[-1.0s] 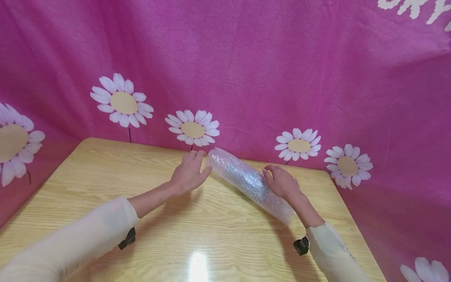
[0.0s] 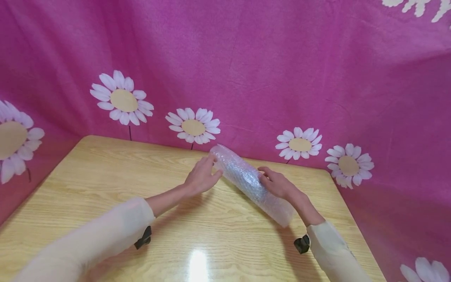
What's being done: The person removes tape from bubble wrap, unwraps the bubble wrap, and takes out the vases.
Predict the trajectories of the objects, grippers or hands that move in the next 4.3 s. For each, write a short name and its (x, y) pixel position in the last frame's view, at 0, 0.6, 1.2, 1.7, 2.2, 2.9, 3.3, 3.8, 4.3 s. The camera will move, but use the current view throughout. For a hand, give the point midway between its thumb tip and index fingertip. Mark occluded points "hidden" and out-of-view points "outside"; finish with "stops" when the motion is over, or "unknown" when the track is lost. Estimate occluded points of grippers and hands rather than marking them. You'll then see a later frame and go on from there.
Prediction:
bubble wrap sheet: (250, 183) (249, 185) (249, 186) (250, 187) (251, 189) (251, 189) (251, 190) (247, 190) (241, 192)
blue vase: (248, 179) (247, 180) (246, 181) (247, 180) (248, 182) (249, 183) (249, 184) (245, 184) (239, 185)
left hand: (223, 165) (230, 164) (233, 168) (238, 170) (243, 173) (243, 172) (244, 173) (241, 172) (236, 172)
right hand: (260, 171) (258, 172) (257, 173) (258, 174) (257, 172) (256, 172) (256, 173) (253, 173) (247, 174)

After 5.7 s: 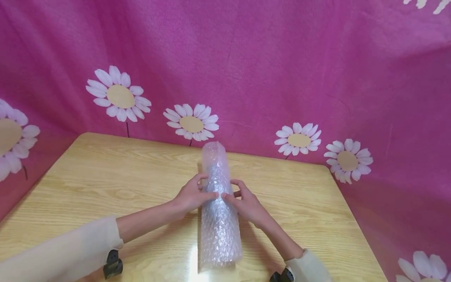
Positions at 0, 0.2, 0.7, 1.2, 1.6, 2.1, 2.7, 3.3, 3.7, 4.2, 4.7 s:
bubble wrap sheet: (219, 205) (217, 208) (213, 213) (211, 216) stops
blue vase: (218, 196) (216, 198) (213, 204) stops
left hand: (217, 182) (214, 185) (212, 191) (211, 194) (211, 193) (210, 191) (214, 197) (213, 205) stops
right hand: (229, 185) (226, 187) (224, 193) (224, 196) (223, 196) (223, 196) (223, 196) (223, 196) (223, 196) (217, 203) (216, 211)

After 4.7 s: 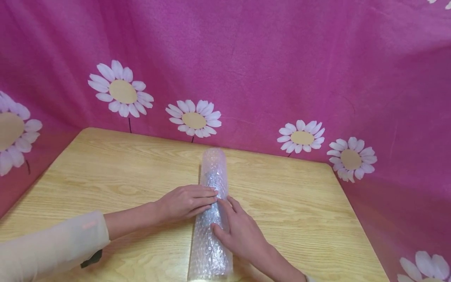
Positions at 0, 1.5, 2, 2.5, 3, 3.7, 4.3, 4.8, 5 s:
right hand: (218, 208) (222, 212) (222, 211) (222, 210) (221, 210) (224, 209) (227, 207) (226, 194) (231, 184)

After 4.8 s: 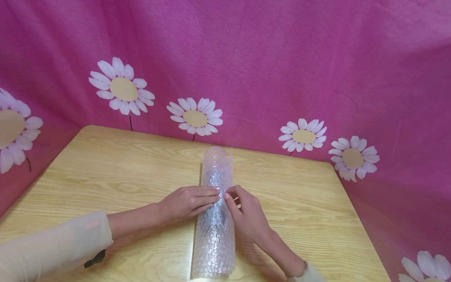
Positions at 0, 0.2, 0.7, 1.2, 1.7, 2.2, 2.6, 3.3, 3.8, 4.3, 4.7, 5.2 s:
bubble wrap sheet: (215, 214) (215, 214) (215, 213) (216, 213) (216, 213) (215, 213) (214, 213) (215, 212) (218, 213) (221, 214) (224, 215) (226, 214)
right hand: (227, 193) (232, 183) (229, 181) (225, 176) (222, 175) (221, 175) (221, 174) (226, 174) (232, 176) (238, 180) (244, 182) (251, 185)

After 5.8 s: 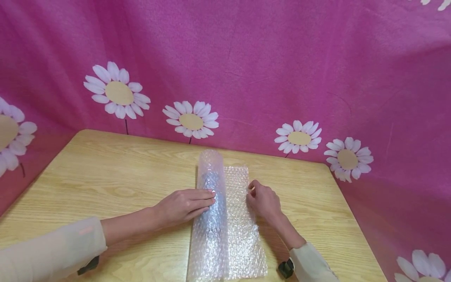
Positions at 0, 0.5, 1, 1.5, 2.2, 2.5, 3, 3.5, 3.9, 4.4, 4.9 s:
bubble wrap sheet: (223, 216) (223, 217) (222, 217) (221, 216) (218, 217) (216, 216) (215, 217) (215, 217) stops
blue vase: (211, 204) (211, 205) (211, 204) (210, 204) (206, 203) (203, 203) (201, 203) (199, 204) (196, 204) stops
left hand: (215, 202) (215, 203) (214, 203) (213, 202) (209, 198) (205, 199) (204, 201) (202, 200) (197, 200) (195, 200) (201, 197)
right hand: (251, 189) (236, 186) (225, 193) (225, 194) (218, 192) (215, 192) (213, 193) (212, 193) (208, 193) stops

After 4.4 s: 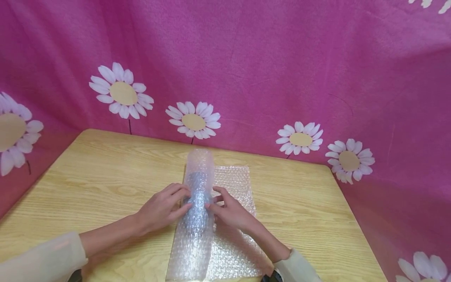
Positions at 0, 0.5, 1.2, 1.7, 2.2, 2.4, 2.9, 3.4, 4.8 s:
bubble wrap sheet: (214, 217) (213, 217) (209, 217) (209, 217) (208, 217) (208, 217) stops
blue vase: (197, 204) (195, 204) (190, 203) (189, 202) (187, 202) (186, 203) (182, 203) stops
left hand: (196, 199) (202, 196) (191, 195) (188, 195) (186, 196) (184, 196) (177, 193) (175, 190) (192, 189)
right hand: (211, 193) (209, 194) (201, 193) (202, 194) (200, 195) (199, 194) (194, 192) (192, 193) (207, 204)

